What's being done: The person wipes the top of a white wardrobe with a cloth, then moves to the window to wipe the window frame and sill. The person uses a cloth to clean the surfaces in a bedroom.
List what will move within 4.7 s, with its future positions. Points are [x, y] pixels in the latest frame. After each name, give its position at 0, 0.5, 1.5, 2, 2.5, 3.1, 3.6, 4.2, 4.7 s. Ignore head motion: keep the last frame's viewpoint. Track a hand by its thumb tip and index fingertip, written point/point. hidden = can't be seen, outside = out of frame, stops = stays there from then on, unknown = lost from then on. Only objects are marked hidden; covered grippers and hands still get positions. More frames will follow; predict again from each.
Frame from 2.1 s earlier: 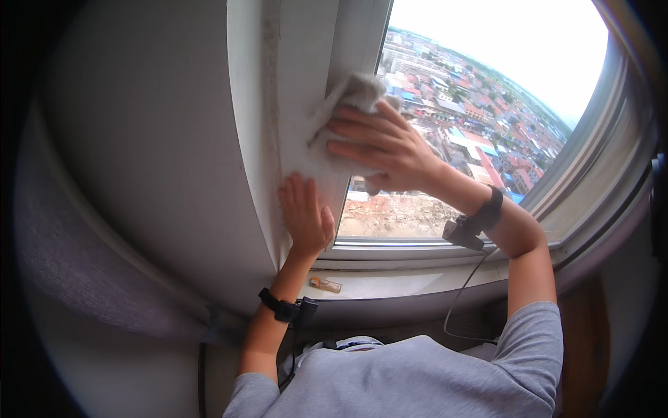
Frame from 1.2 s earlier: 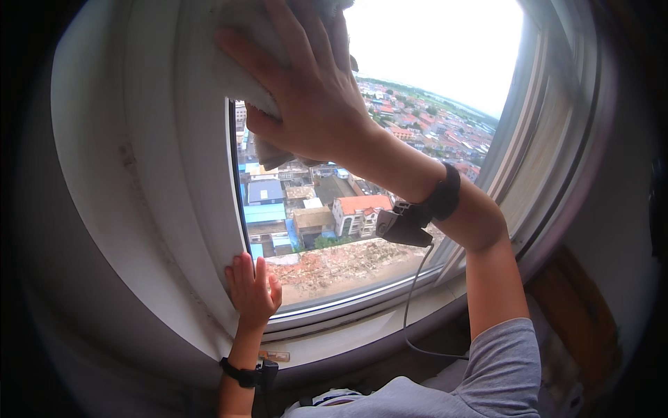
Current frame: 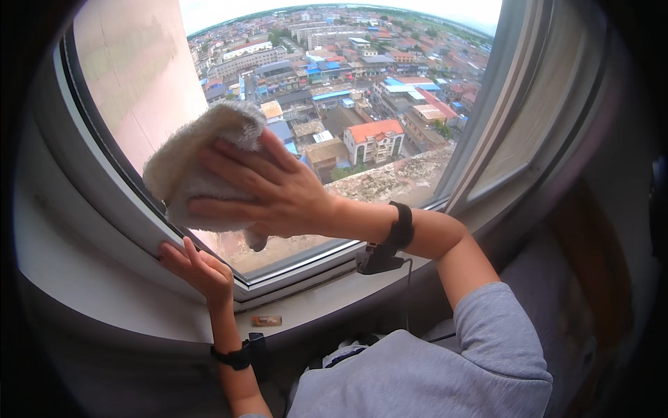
white cleaning cloth: [209, 167] [447, 160] [425, 180] [273, 257] [334, 255] [356, 261] [348, 267] [323, 278] [338, 269]
left hand: [201, 255]/[184, 239] [189, 262]/[172, 244] [194, 261]/[176, 244] [227, 267]/[195, 239] [209, 258]/[186, 237] [194, 259]/[168, 247] [189, 263]/[164, 254] [201, 261]/[179, 249] [210, 261]/[188, 245]
right hand: [239, 209]/[203, 207] [429, 170]/[462, 150] [406, 196]/[440, 168] [269, 280]/[248, 276] [348, 263]/[330, 268] [375, 273]/[355, 266] [374, 275]/[355, 272] [346, 288]/[318, 283] [357, 278]/[335, 275]

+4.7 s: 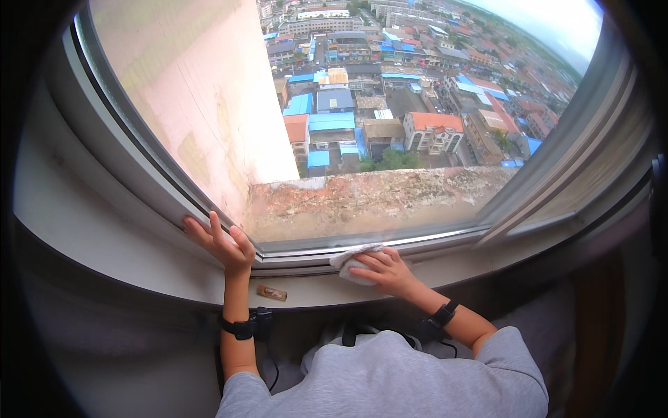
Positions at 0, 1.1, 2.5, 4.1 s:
white cleaning cloth: [357, 263] [387, 291] [336, 294] [340, 295]
left hand: [230, 229]/[210, 211] [378, 292]/[380, 278] [330, 309]/[323, 291] [240, 344]/[242, 323]
right hand: [373, 277]/[352, 270] [394, 306]/[379, 289] [349, 315]/[329, 289] [364, 305]/[343, 286]

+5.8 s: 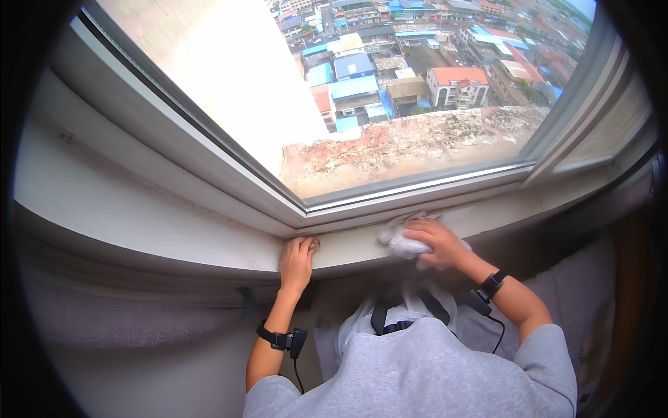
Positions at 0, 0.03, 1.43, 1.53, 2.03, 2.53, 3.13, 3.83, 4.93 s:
white cleaning cloth: [409, 238] [431, 235] [572, 194] [579, 191] [542, 207] [566, 200] [512, 220] [573, 188] [589, 183]
left hand: [312, 252]/[311, 239] [312, 252]/[311, 239] [500, 223]/[504, 206] [499, 224]/[504, 206] [500, 229]/[505, 204] [500, 229]/[503, 204] [503, 233]/[512, 198] [511, 216]/[514, 200] [532, 216]/[541, 195]
right hand: [422, 256]/[408, 235] [440, 250]/[428, 229] [573, 194]/[572, 180] [581, 191]/[580, 178] [546, 217]/[544, 200] [569, 201]/[568, 187] [519, 229]/[515, 208] [574, 193]/[576, 179] [590, 187]/[591, 176]

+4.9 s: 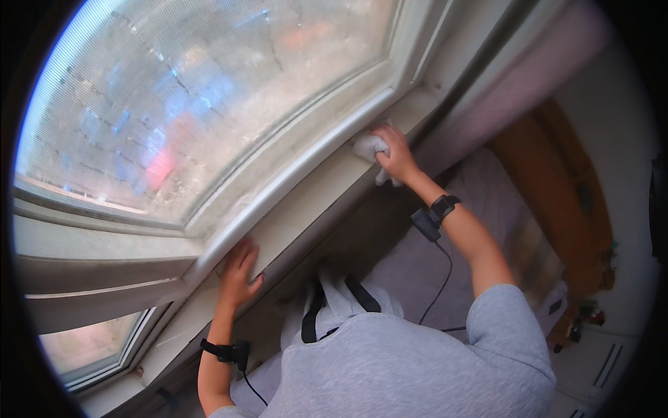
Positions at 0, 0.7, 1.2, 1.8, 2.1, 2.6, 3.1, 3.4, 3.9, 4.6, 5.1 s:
white cleaning cloth: [374, 149] [398, 133] [394, 111] [266, 214] [256, 275] [197, 326] [189, 336] [187, 339] [185, 340] [167, 356] [172, 350]
left hand: [260, 276]/[256, 248] [265, 273]/[260, 246] [273, 270]/[267, 243] [250, 290]/[244, 268] [229, 315]/[223, 296] [195, 338]/[182, 323] [189, 339]/[170, 328] [178, 340]/[167, 333] [176, 340]/[170, 335] [165, 360]/[158, 351] [166, 351]/[161, 346]
right hand: [378, 153]/[375, 134] [404, 137]/[401, 120] [402, 114]/[397, 97] [282, 219]/[263, 202] [271, 284]/[246, 274] [212, 328]/[190, 323] [197, 341]/[177, 337] [196, 344]/[177, 343] [192, 346]/[178, 347] [178, 362]/[166, 362] [174, 357]/[168, 358]

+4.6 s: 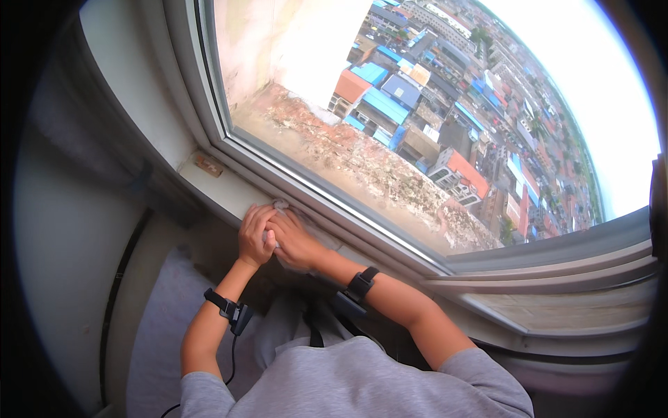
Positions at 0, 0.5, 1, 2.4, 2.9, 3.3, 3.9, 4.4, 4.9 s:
white cleaning cloth: [280, 232] [302, 245] [376, 285] [260, 223] [205, 186] [253, 224] [235, 209] [266, 227] [249, 213]
small orange lighter: [207, 164] [207, 164] [207, 164] [213, 170] [178, 166] [203, 169] [206, 165] stops
left hand: [276, 231]/[275, 212] [295, 234]/[291, 221] [377, 274]/[365, 268] [211, 176]/[218, 167] [182, 178]/[185, 161] [202, 176]/[208, 165] [202, 172]/[211, 162] [206, 170]/[216, 159] [216, 175]/[222, 161]
right hand: [274, 247]/[264, 227] [291, 248]/[282, 236] [366, 289]/[358, 275] [268, 244]/[252, 214] [203, 200]/[191, 173] [262, 247]/[243, 217] [243, 228]/[226, 201] [274, 245]/[259, 218] [258, 230]/[242, 203]

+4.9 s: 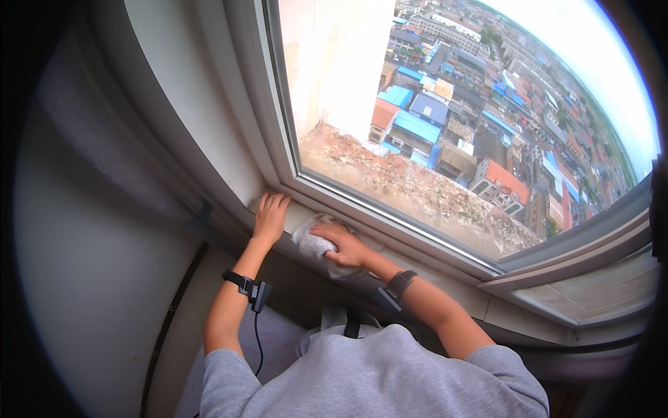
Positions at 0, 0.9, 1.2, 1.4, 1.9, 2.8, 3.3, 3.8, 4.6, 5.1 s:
white cleaning cloth: [319, 241] [448, 278] [396, 257] [353, 234] [437, 276] [289, 205] [395, 257] [314, 197] [308, 195] [411, 251]
left hand: [284, 210]/[289, 197] [339, 229]/[343, 214] [339, 229]/[344, 214] [337, 226]/[341, 211] [334, 227]/[343, 212] [284, 213]/[272, 195] [280, 214]/[278, 198] stops
right hand: [329, 256]/[313, 233] [444, 288]/[455, 270] [390, 270]/[394, 248] [342, 250]/[341, 224] [428, 286]/[435, 264] [282, 213]/[287, 190] [392, 269]/[391, 242] [313, 220]/[312, 187] [310, 219]/[301, 186] [405, 266]/[409, 241]

